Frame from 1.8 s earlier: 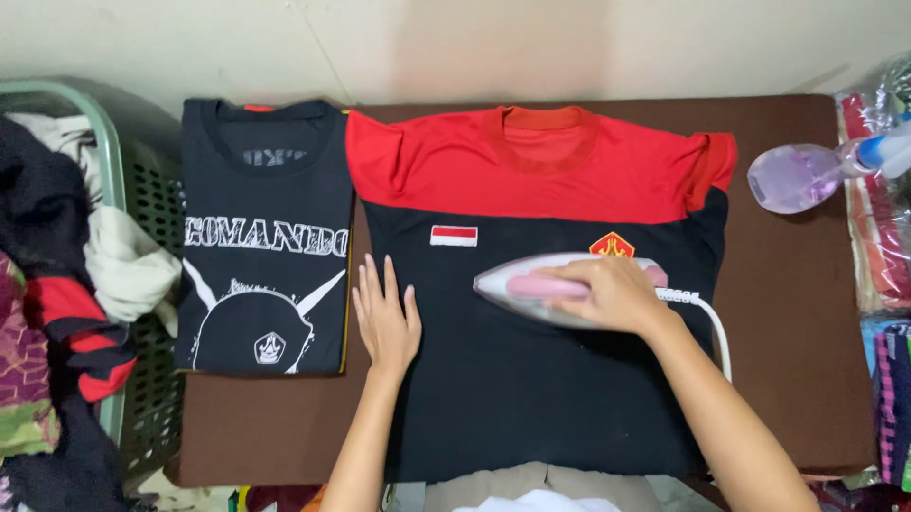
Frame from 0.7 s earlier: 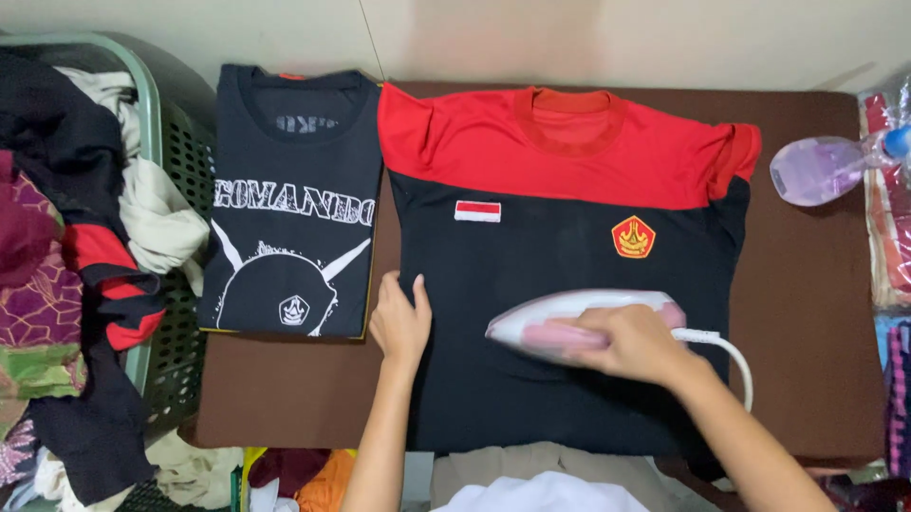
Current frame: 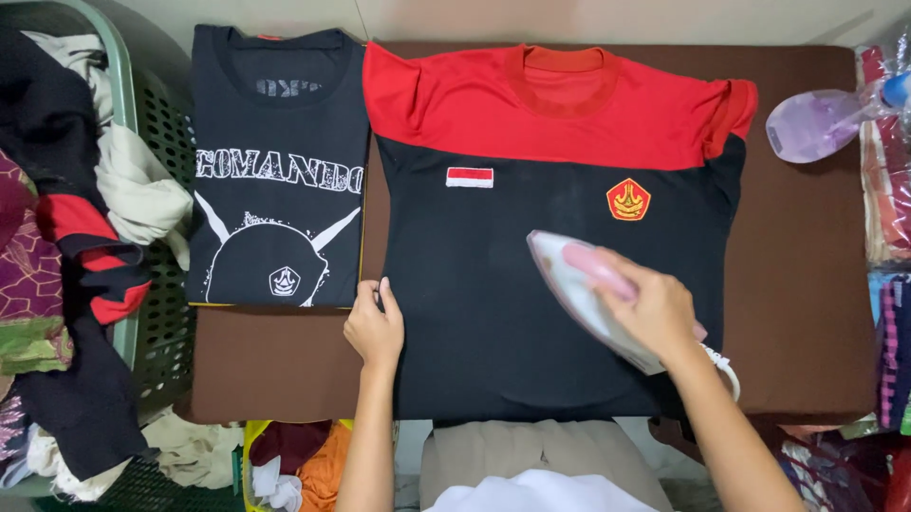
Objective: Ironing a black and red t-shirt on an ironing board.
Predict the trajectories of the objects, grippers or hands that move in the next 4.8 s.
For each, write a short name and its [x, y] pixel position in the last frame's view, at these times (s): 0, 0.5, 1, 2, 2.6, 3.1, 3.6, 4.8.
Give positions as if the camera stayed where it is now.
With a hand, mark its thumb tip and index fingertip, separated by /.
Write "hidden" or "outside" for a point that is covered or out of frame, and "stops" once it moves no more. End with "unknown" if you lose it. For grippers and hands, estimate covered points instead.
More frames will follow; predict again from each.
pink and white iron: [609, 299] [518, 220] [473, 240] [683, 321] [838, 311] stops
black and red t-shirt: [555, 235] [555, 235] [555, 235] [555, 235] [555, 235] [552, 266] [544, 287] [561, 265]
left hand: [384, 282]/[378, 290] [381, 285]/[377, 292] [380, 285]/[377, 292] [382, 282]/[379, 292] [386, 284]/[377, 294] [377, 328]/[371, 342] [400, 346]/[380, 340] [577, 170]/[582, 131]
right hand: [586, 303]/[594, 271] [499, 213]/[498, 178] [452, 240]/[444, 207] [689, 296]/[711, 265] [779, 293]/[793, 305] [719, 358]/[720, 363] [715, 341]/[725, 343] [677, 139]/[684, 140]

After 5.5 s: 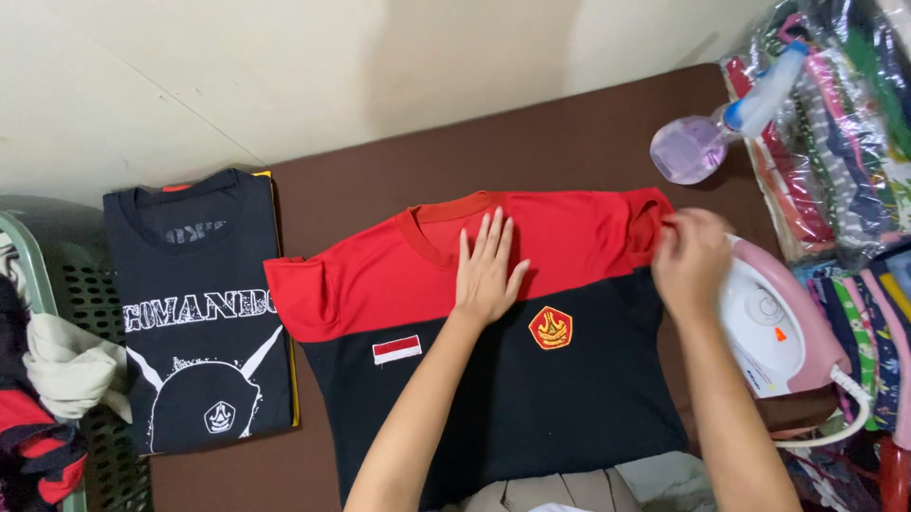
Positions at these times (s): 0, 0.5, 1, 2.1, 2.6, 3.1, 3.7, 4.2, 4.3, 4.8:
pink and white iron: [773, 319] [735, 320] [568, 307] [560, 278] [554, 272] [551, 287] [568, 280] [554, 301] [552, 329] [500, 323]
left hand: [527, 263]/[505, 221] [516, 336]/[490, 296] [507, 333]/[481, 298] [502, 331]/[478, 297] [501, 329]/[477, 297] [501, 330]/[476, 297] [499, 330]/[475, 297] [498, 332]/[472, 299] [496, 335]/[470, 301] [372, 338]/[340, 311]
right hand: [666, 232]/[673, 223] [739, 289]/[763, 259] [546, 272]/[563, 237] [551, 237]/[570, 221] [544, 230]/[563, 214] [543, 246]/[560, 230] [566, 238]/[586, 221] [546, 260]/[562, 235] [540, 290]/[552, 261] [463, 319]/[465, 286]

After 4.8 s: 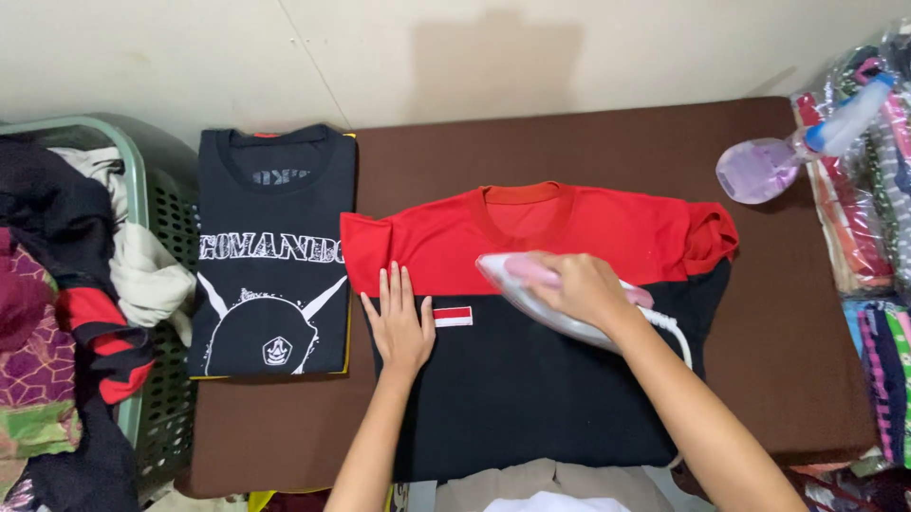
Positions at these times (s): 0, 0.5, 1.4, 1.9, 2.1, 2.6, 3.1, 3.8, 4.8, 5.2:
pink and white iron: [561, 296] [499, 263] [464, 243] [480, 250] [496, 269] [484, 274] [466, 253] [656, 336] [811, 331] [822, 346]
left hand: [429, 299]/[404, 268] [404, 257]/[392, 233] [399, 259]/[383, 228] [394, 258]/[385, 227] [391, 258]/[388, 227] [394, 255]/[392, 225] [398, 253]/[389, 223] [399, 243]/[391, 225] [550, 274]/[525, 246] [644, 361]/[631, 365]
right hand: [527, 285]/[530, 257] [467, 247]/[474, 220] [432, 225]/[441, 199] [441, 241]/[447, 213] [453, 250]/[457, 224] [442, 268]/[448, 238] [431, 229]/[446, 205] [637, 304]/[654, 284] [796, 295]/[825, 287] [661, 391]/[671, 381]

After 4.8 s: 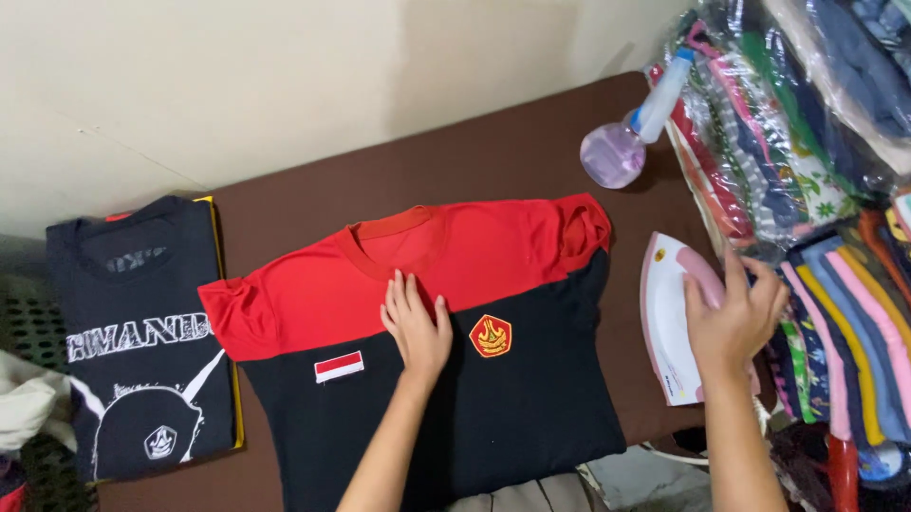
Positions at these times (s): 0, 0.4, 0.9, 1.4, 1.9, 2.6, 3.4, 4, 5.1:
pink and white iron: [692, 319] [710, 312] stops
black and red t-shirt: [434, 356] [435, 356] [377, 408] [469, 182] [447, 313] [419, 336] [287, 25] [435, 304] [453, 303]
left hand: [442, 303]/[413, 279] [540, 377]/[533, 382] [437, 422]/[447, 432] outside [213, 257]/[224, 254] [250, 451]/[271, 439] outside [295, 410]/[290, 398] [302, 244]/[298, 248]
right hand: [670, 286]/[696, 273] [570, 399]/[579, 387] [583, 485]/[574, 446] [731, 228]/[733, 200] outside/[342, 478] [616, 357]/[612, 360] unknown

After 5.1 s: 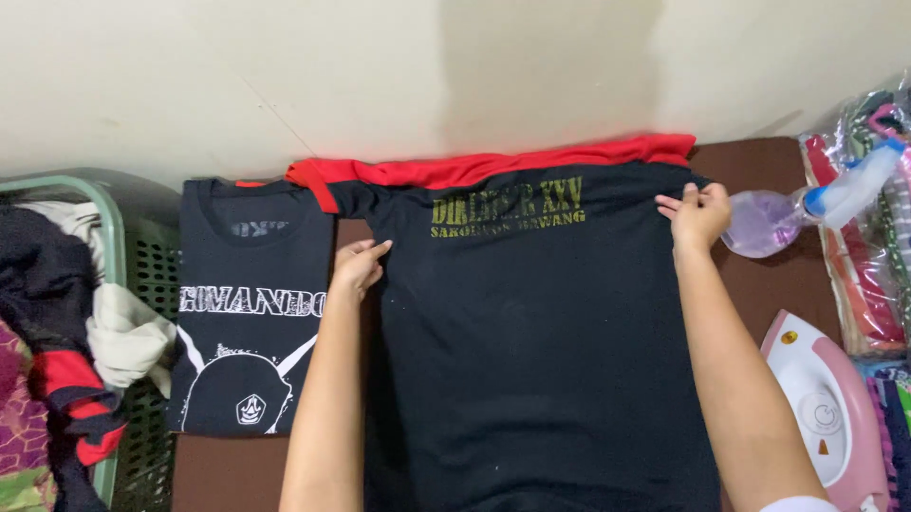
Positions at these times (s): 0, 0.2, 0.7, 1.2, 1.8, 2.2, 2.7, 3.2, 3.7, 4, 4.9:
black and red t-shirt: [527, 327] [525, 310] [523, 274] [534, 255] [542, 287] [534, 283] stops
purple spray bottle with blue nozzle: [783, 216] [783, 216] [783, 216] [783, 216] [783, 216] [783, 216] [783, 216] [780, 232] [617, 446] outside [811, 342]
left hand: [388, 241]/[382, 244] [378, 233]/[367, 239] [356, 165]/[352, 163] [402, 246]/[369, 220] [377, 393]/[366, 409] [427, 386]/[398, 367] [630, 452]/[641, 392] [488, 323]/[456, 282] [381, 411]/[355, 385] [351, 416]/[333, 390] [462, 340]/[423, 321]
right hand: [672, 191]/[674, 200] [656, 200]/[678, 200] [678, 134]/[687, 127] [691, 235]/[701, 210] [729, 369]/[757, 383] [696, 379]/[721, 360] [731, 263]/[823, 236] [801, 184]/[831, 153] [589, 416]/[573, 393] outside/[649, 483] [842, 293]/[861, 271]

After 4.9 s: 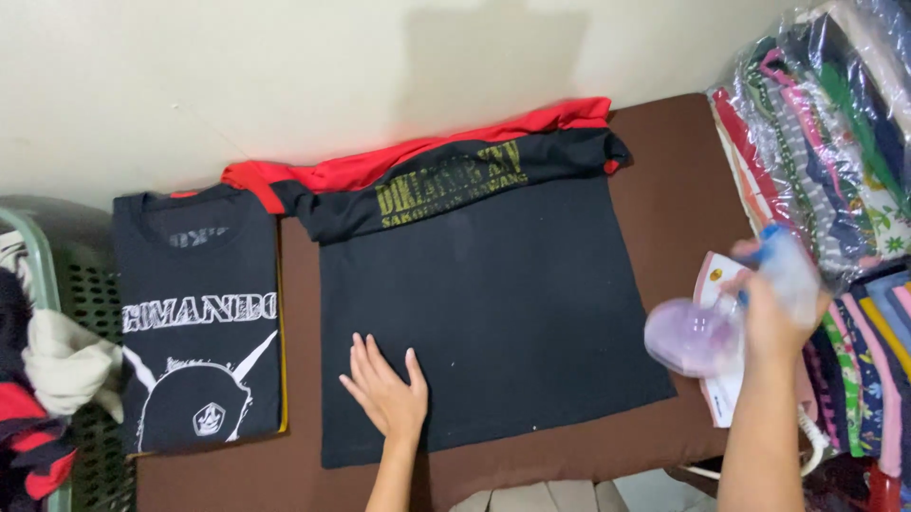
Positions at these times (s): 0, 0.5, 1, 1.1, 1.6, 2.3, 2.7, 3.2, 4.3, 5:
pink and white iron: [723, 341] [723, 341] [714, 340] [659, 329] [518, 297] [590, 271] [564, 319] [582, 376] [511, 358] [397, 306]
purple spray bottle with blue nozzle: [719, 320] [712, 144] stops
left hand: [407, 352]/[366, 338] [411, 350]/[364, 336] [414, 348]/[366, 334] [412, 348]/[364, 335] [409, 349]/[362, 335] [413, 350]/[366, 336] [411, 348]/[362, 334] [408, 348]/[360, 336] [396, 364]/[349, 345] [374, 393]/[321, 376]
right hand: [741, 271]/[753, 250] [714, 176]/[759, 146] [719, 347]/[755, 329] [669, 344]/[700, 323] [526, 290]/[550, 272] [595, 263]/[618, 250] [582, 317]/[597, 299] [607, 373]/[614, 352] [533, 350]/[527, 330] [415, 284]/[407, 272]

